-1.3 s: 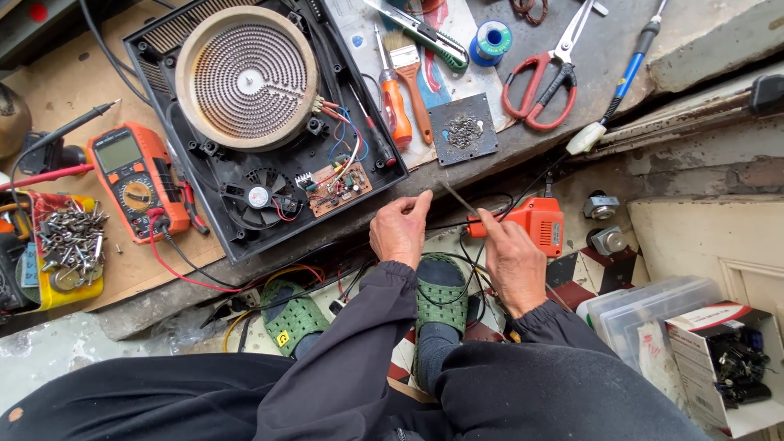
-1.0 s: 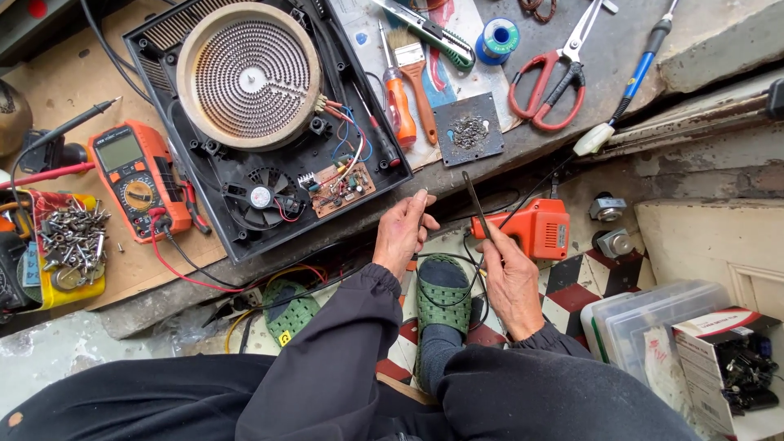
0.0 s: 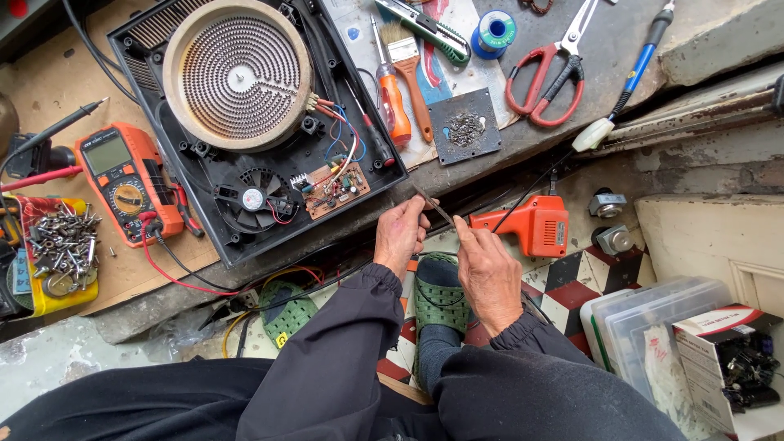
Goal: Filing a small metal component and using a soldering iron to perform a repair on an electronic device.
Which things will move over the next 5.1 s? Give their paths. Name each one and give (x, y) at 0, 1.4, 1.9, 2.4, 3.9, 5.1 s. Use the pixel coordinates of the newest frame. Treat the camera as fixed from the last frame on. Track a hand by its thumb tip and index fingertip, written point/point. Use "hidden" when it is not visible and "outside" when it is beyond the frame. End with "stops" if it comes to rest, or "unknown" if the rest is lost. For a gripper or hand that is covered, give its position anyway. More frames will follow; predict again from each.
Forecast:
flat metal file: (446, 217) (496, 259) (489, 262) (478, 264) (440, 207) (333, 381)
orange-handled soldering iron: hidden hidden (427, 318) (419, 315) hidden (233, 368)
left hand: (422, 198)/(433, 208) (464, 232)/(458, 217) (448, 229)/(443, 217) (440, 227)/(431, 220) (429, 193)/(426, 186) (150, 280)/(170, 267)
right hand: (467, 242)/(455, 219) (500, 252)/(494, 226) (494, 259)/(489, 231) (486, 257)/(481, 232) (450, 232)/(445, 207) (504, 151)/(492, 119)

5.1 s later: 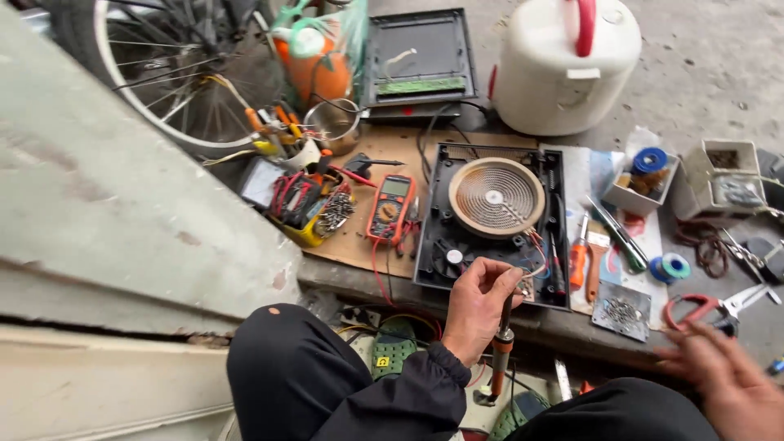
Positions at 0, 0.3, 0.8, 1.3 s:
orange-handled soldering iron: (502, 341) (493, 328) (439, 279) (468, 255)
left hand: (515, 274)/(512, 276) (473, 260)/(472, 262) (397, 212)/(401, 218) (274, 194)/(275, 194)
right hand: (690, 347)/(683, 327) (507, 354)/(525, 308) (440, 312)/(451, 284) (453, 275)/(460, 255)

